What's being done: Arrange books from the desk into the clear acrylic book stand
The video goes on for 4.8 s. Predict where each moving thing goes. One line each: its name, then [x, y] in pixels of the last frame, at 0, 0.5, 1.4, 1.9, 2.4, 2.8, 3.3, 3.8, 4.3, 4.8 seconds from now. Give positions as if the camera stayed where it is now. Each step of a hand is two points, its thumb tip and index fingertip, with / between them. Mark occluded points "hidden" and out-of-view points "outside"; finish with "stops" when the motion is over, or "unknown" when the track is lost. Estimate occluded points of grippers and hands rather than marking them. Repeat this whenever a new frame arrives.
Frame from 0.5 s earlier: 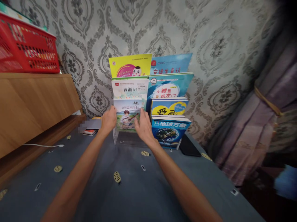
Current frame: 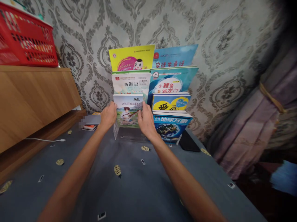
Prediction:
grey notebook: [91, 120] [91, 120] [91, 120] [93, 120] [92, 120] [92, 120] [93, 120] [92, 121] [90, 122] [88, 131]
left hand: [115, 105]/[115, 107] [114, 107]/[113, 109] [100, 128]/[97, 122] [102, 126]/[101, 122] [100, 127]/[99, 124] [100, 125]/[101, 123] [98, 125]/[106, 121] [99, 125]/[104, 122] [93, 127]/[95, 126] [86, 141]/[92, 138]
right hand: [140, 111]/[140, 99] [141, 107]/[142, 95] [118, 173]/[108, 166] [117, 173]/[110, 168] [117, 173]/[110, 169] [117, 172]/[111, 169] [117, 173]/[111, 170] [117, 173]/[111, 172] stops

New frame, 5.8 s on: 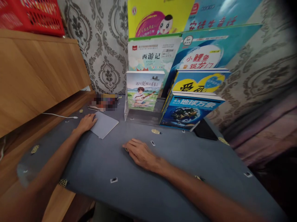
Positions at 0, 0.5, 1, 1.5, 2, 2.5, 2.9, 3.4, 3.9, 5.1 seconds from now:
grey notebook: [103, 125] [111, 135] [135, 148] [158, 157] [156, 158] [156, 157] [155, 158] [157, 158] [158, 158] [156, 171]
left hand: [96, 118]/[95, 115] [104, 127]/[103, 123] [123, 139]/[118, 136] [139, 145]/[137, 146] [141, 146]/[144, 144] [140, 142]/[142, 142] [133, 139]/[134, 140] [148, 159]/[149, 152] [158, 179]/[159, 165] [154, 182]/[157, 165]
right hand: [128, 150]/[123, 150] [128, 152]/[121, 151] [135, 174]/[126, 169] [147, 164]/[142, 158] [164, 152]/[161, 140] [165, 152]/[163, 142] [164, 153]/[164, 143] [164, 155]/[155, 148] [168, 151]/[161, 145] [165, 159]/[157, 150]

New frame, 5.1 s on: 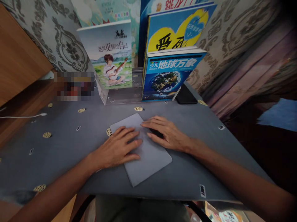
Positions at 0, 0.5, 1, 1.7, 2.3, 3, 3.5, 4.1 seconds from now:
grey notebook: [140, 148] [140, 152] [145, 195] [141, 198] [131, 120] [137, 132] [140, 134] [140, 136]
left hand: [139, 159]/[141, 142] [137, 159]/[141, 141] [140, 204]/[149, 177] [112, 184]/[127, 174] unknown
right hand: [147, 134]/[140, 127] [144, 147]/[138, 132] outside/[155, 174] [170, 200]/[151, 186] [148, 130]/[158, 140] [149, 130]/[151, 137] [148, 133]/[156, 139] [126, 124]/[117, 116]

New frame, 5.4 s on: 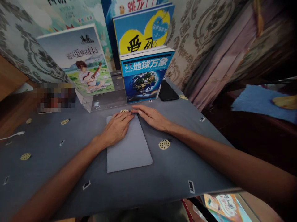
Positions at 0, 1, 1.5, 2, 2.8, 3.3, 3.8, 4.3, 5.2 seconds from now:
grey notebook: [127, 142] [127, 138] [126, 138] [124, 139] [114, 140] stops
left hand: [128, 122]/[135, 118] [130, 154]/[143, 152] [108, 125]/[112, 121] [108, 126]/[112, 121] [137, 133]/[130, 122] [137, 129]/[134, 121] [136, 126]/[137, 122] [134, 125]/[135, 122] [131, 126]/[134, 122]
right hand: [138, 111]/[130, 108] [136, 120]/[129, 115] [117, 142]/[110, 140] [118, 186]/[106, 184] [103, 216]/[108, 214] [149, 108]/[143, 111] [148, 109]/[142, 111] [149, 109]/[142, 111] [142, 121]/[142, 126]

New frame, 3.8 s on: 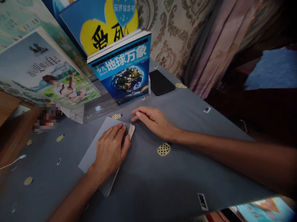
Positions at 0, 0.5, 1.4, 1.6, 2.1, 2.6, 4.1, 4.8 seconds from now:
grey notebook: [107, 153] [106, 152] [106, 153] [107, 153] [111, 144] [110, 142] [113, 144] [108, 146]
left hand: [127, 134]/[128, 128] [124, 133]/[127, 128] [121, 134]/[125, 128] [112, 131]/[114, 127] [114, 141]/[113, 130] [126, 164]/[126, 152] [102, 135]/[103, 125] [86, 132]/[85, 124]
right hand: [136, 112]/[130, 116] [136, 112]/[131, 116] [131, 128]/[135, 132] [129, 134]/[127, 129] [116, 124]/[114, 116] [117, 124]/[114, 117] [112, 129]/[109, 118] [114, 163]/[111, 141]

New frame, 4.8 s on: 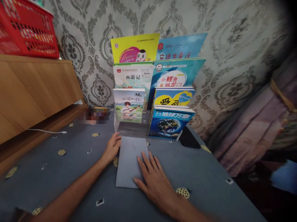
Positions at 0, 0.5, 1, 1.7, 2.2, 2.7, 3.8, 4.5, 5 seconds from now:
grey notebook: [133, 161] [133, 158] [135, 166] [132, 144] [124, 126] [125, 96] [124, 133] [125, 115] [128, 103]
left hand: [123, 140]/[122, 135] [124, 138]/[128, 141] unknown
right hand: [133, 179]/[136, 159] [137, 167]/[143, 148] [148, 155]/[142, 145] [148, 146]/[143, 140] [139, 129]/[138, 129] [142, 100]/[137, 99] [138, 130]/[146, 133] [141, 115]/[140, 119] [146, 103]/[140, 104]

